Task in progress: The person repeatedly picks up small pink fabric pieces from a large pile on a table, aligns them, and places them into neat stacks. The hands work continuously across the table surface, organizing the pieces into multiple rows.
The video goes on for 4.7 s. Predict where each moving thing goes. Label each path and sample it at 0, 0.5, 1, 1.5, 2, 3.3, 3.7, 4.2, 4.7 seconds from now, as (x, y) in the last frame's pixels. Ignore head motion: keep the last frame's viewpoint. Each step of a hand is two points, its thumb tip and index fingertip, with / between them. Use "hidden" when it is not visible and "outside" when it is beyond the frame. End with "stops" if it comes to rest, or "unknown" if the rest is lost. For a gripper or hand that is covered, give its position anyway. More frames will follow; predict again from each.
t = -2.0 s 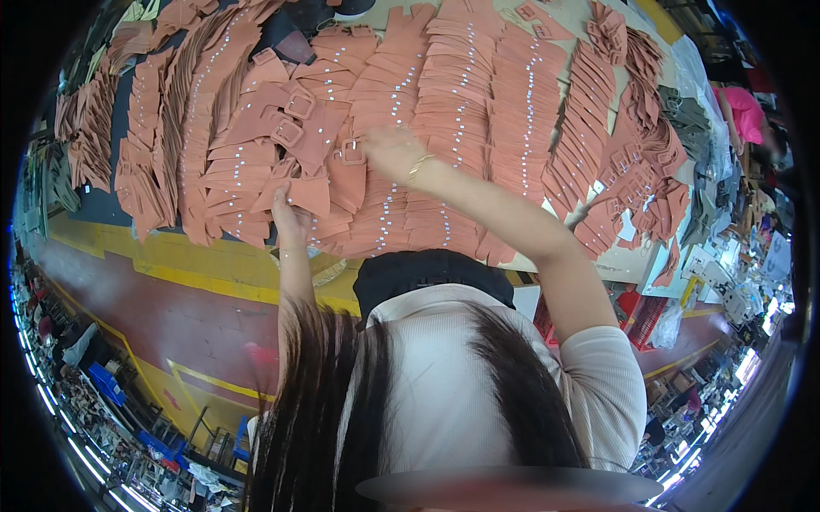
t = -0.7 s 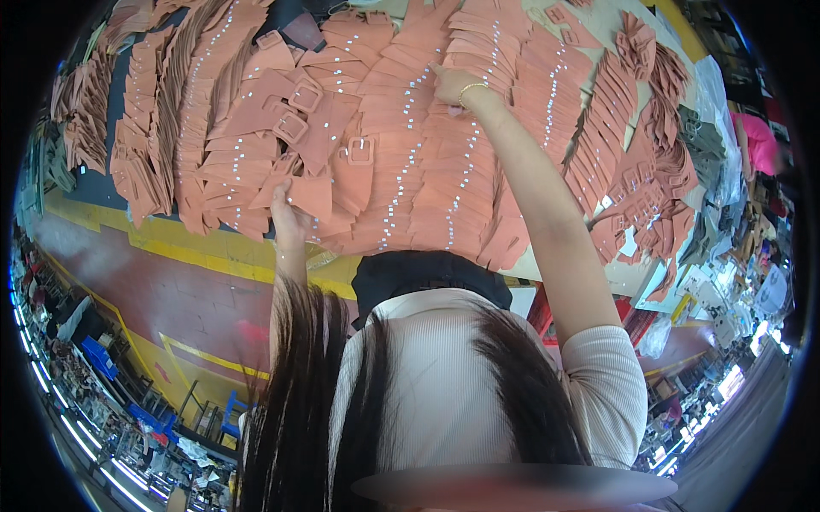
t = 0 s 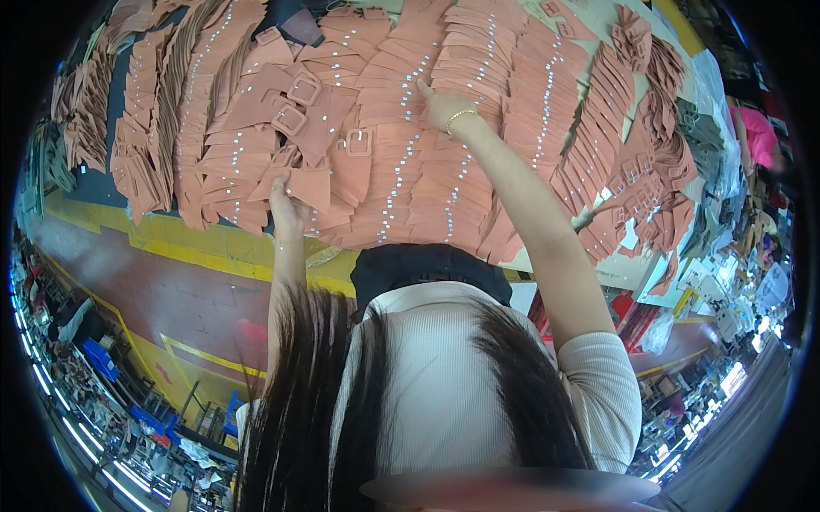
right hand: (438, 110)/(421, 81) (437, 127)/(414, 94) (433, 132)/(413, 102) (433, 142)/(413, 111) (423, 154)/(413, 117) (439, 168)/(417, 137) stops

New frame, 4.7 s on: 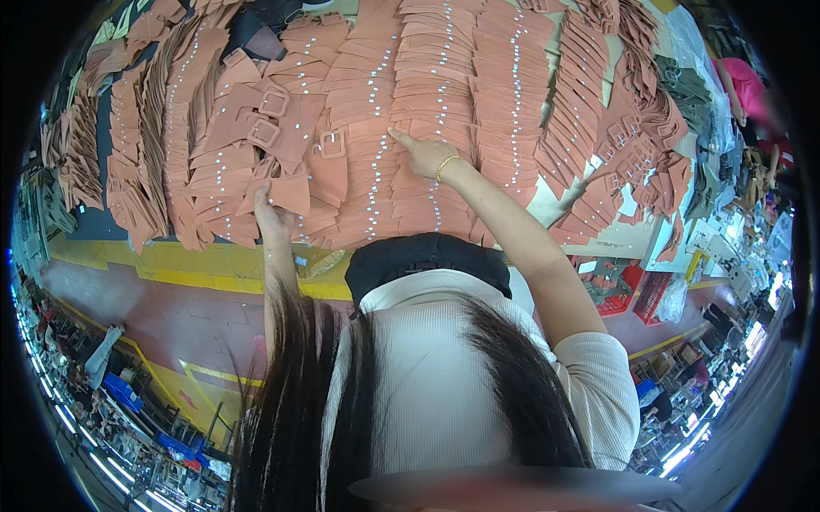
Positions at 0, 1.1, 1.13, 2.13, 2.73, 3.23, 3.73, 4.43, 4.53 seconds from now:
pink fabric piece with buckles: (282, 191) (282, 183) (282, 183) (284, 175) stops
right hand: (421, 159)/(391, 132) (429, 152)/(394, 125) (430, 153)/(394, 125) (425, 151)/(395, 123) (420, 155)/(391, 132) (422, 178)/(393, 151) (415, 202)/(392, 179) (474, 187)/(465, 151) (474, 195)/(463, 157)

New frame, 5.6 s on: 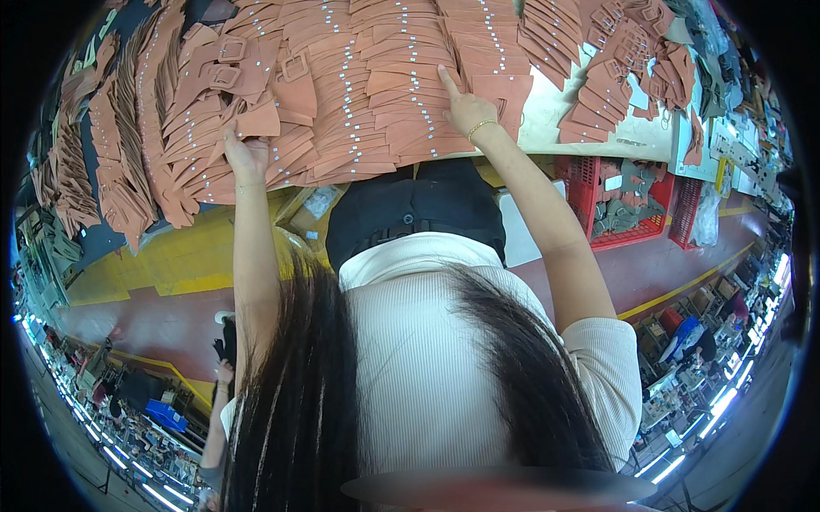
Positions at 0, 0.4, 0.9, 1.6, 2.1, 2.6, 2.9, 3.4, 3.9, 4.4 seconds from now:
pink fabric piece with buckles: (251, 120) (251, 120) (253, 122) (253, 130) (254, 138) (253, 141) stops
left hand: (232, 120)/(239, 113) (233, 121)/(239, 113) (234, 123)/(241, 115) (234, 130)/(242, 122) (234, 137)/(242, 129) stops
right hand: (448, 114)/(443, 68) (448, 113)/(443, 71) (452, 123)/(437, 93) (434, 82)/(427, 69) (421, 53)/(418, 16) (416, 4)/outside outside stops

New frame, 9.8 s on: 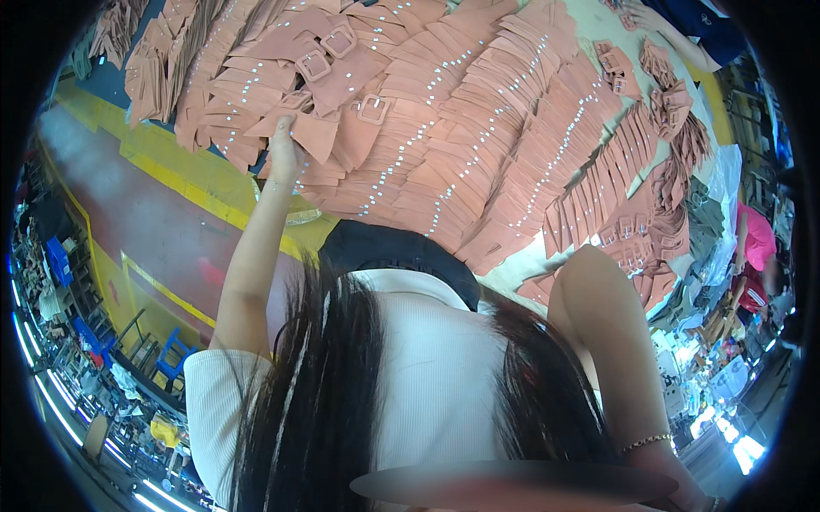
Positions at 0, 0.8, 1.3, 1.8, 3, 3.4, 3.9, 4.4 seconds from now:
pink fabric piece with buckles: (306, 131) (307, 133) (308, 132) (309, 133) (310, 129) (309, 129) (307, 138) (397, 192)
left hand: (290, 115)/(299, 112) (289, 117)/(299, 112) (291, 116)/(302, 115) (291, 118)/(300, 119) (291, 115)/(298, 115) (290, 115)/(298, 114) (292, 119)/(298, 120) (393, 187)/(395, 183)

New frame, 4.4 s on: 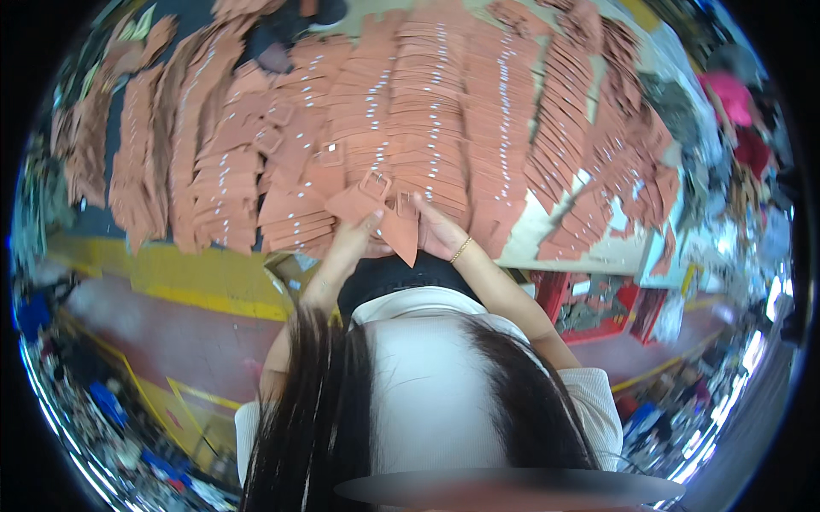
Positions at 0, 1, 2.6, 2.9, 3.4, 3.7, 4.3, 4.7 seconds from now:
pink fabric piece with buckles: (382, 214) (356, 179) (523, 237) stops
pink fabric piece with buckles: hidden hidden (595, 209) (595, 209) (595, 209) (596, 207) (536, 150) (471, 191)
left hand: (376, 210)/(378, 208) (362, 183)/(369, 186) (485, 244)/(481, 239) (443, 227)/(440, 225) (446, 219)/(441, 214) (453, 222)/(446, 217) (510, 197)/(511, 201) (454, 174)/(460, 187)
right hand: (416, 197)/(394, 201) (464, 214)/(457, 209) (519, 238)/(529, 217) (529, 240)/(537, 229) (587, 216)/(596, 224) (593, 219)/(605, 225) (540, 169)/(547, 174) (498, 174)/(498, 175)

